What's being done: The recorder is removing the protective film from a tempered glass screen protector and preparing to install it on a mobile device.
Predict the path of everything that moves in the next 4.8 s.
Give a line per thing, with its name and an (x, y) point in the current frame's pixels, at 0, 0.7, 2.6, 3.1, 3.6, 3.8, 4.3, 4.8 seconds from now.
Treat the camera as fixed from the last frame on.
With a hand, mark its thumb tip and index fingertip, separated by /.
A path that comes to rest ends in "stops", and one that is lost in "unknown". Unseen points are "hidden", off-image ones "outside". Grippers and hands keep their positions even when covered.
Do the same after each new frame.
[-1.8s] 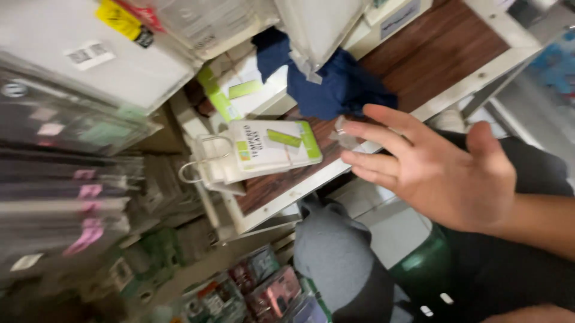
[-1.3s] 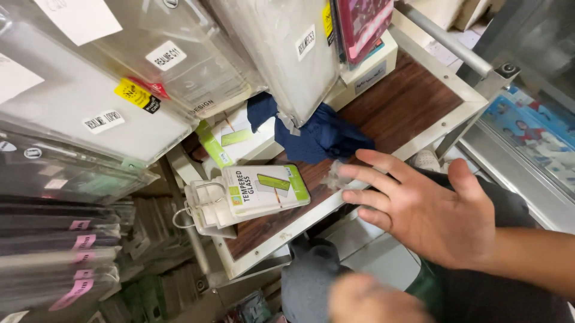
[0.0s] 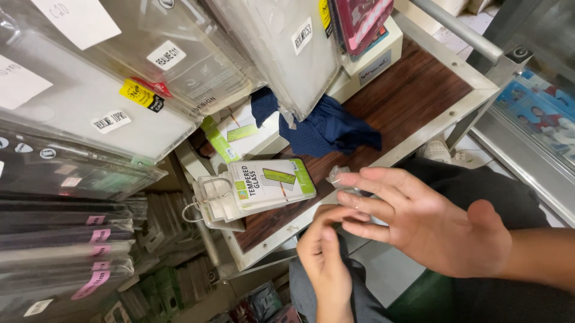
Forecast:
crumpled strip of clear adhesive film: (340, 178) (329, 190) (346, 165) (329, 167) (315, 181) (312, 180) (311, 186) (310, 186)
left hand: (339, 223)/(359, 214) (333, 226)/(343, 227) (338, 231)/(336, 221) (340, 220)/(330, 211) (347, 218)/(335, 210) (339, 212)/(332, 206) (333, 215)/(329, 215) (336, 212)/(331, 209)
right hand: (478, 206)/(364, 171) (461, 187)/(352, 173) (356, 195)/(318, 198) (473, 215)/(358, 147) (431, 186)/(336, 157) (428, 189)/(332, 158) (430, 180)/(331, 162) (425, 174)/(330, 161)

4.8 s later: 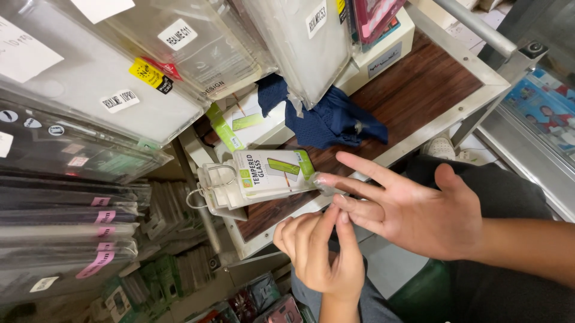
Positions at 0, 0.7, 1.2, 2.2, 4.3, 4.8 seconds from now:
crumpled strip of clear adhesive film: (320, 183) (316, 179) (322, 168) (335, 164) (349, 166) (354, 169)
left hand: (344, 211)/(340, 208) (331, 208)/(326, 209) (336, 213)/(332, 214) (332, 213)/(329, 207) (315, 201)/(308, 203) (355, 214)/(351, 212)
right hand: (440, 174)/(340, 159) (434, 221)/(335, 168) (438, 206)/(346, 154) (432, 237)/(350, 164) (373, 199)/(366, 153) (379, 215)/(366, 150)

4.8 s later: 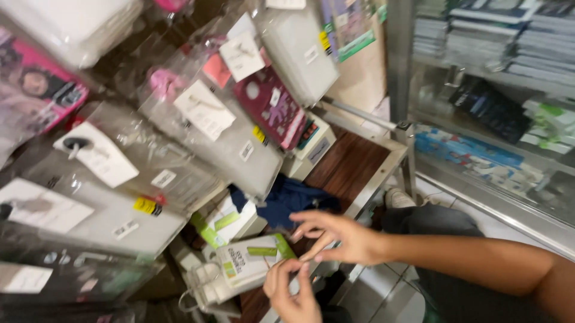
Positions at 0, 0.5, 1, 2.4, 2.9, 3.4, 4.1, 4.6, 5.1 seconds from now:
crumpled strip of clear adhesive film: (292, 231) (292, 222) (282, 238) (278, 245) (278, 246) (279, 243) (282, 230) (301, 206) (286, 228)
left hand: (309, 268)/(305, 268) (310, 275)/(304, 278) (329, 273)/(322, 259) (326, 271)/(321, 266) (324, 272)/(320, 270) (323, 275)/(317, 270) (332, 273)/(330, 271) (349, 256)/(345, 252) (327, 273)/(314, 260)
right hand: (323, 263)/(295, 215) (326, 241)/(301, 211) (338, 237)/(295, 224) (338, 265)/(293, 238) (339, 235)/(291, 230) (339, 242)/(291, 229) (342, 233)/(297, 211) (342, 197)/(317, 187) (329, 234)/(299, 215)

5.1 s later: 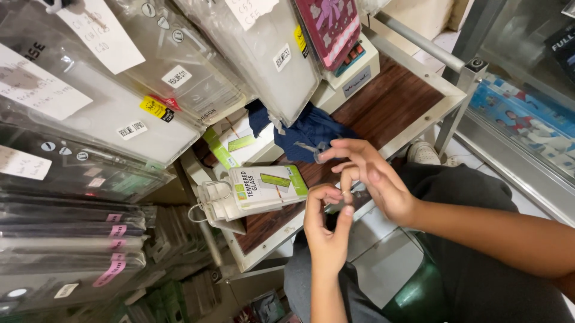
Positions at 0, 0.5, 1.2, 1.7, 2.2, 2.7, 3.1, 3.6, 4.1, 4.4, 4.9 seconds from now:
crumpled strip of clear adhesive film: (319, 153) (319, 159) (321, 167) (324, 171) (322, 175) (318, 178) (316, 177) (325, 169) (326, 157) (332, 145) (323, 158)
left hand: (352, 209)/(340, 195) (356, 217)/(341, 204) (346, 225)/(341, 207) (353, 231)/(343, 214) (349, 233)/(344, 212) (343, 230)/(337, 216) (358, 242)/(347, 227) (376, 243)/(358, 221) (382, 231)/(368, 220) (381, 228)/(363, 213) (381, 228)/(364, 216)
right hand: (370, 168)/(335, 142) (378, 183)/(332, 153) (391, 209)/(342, 159) (407, 221)/(349, 159) (405, 231)/(347, 164) (360, 221)/(342, 166) (367, 244)/(344, 154) (400, 214)/(349, 163) (381, 213)/(340, 159) (389, 205)/(349, 148) (378, 206)/(338, 155)

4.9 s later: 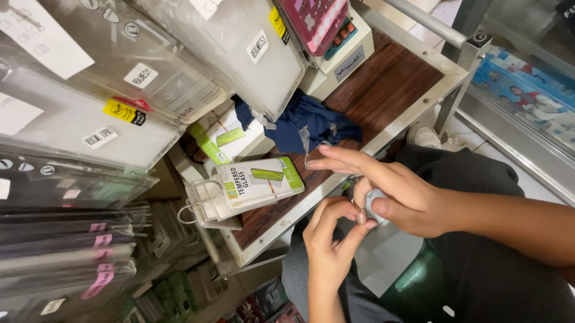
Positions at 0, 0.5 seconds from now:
left hand: (378, 224)/(360, 211) (368, 225)/(349, 204)
right hand: (370, 206)/(328, 149) (383, 207)/(332, 147)

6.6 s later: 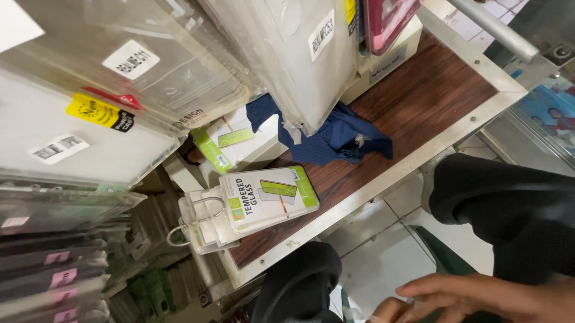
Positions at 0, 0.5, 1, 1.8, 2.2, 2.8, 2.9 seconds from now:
crumpled strip of clear adhesive film: hidden hidden hidden (409, 291) (464, 321) (429, 317) (417, 298)
right hand: outside/(398, 285) outside/(400, 293) outside/(418, 308) outside outside outside outside

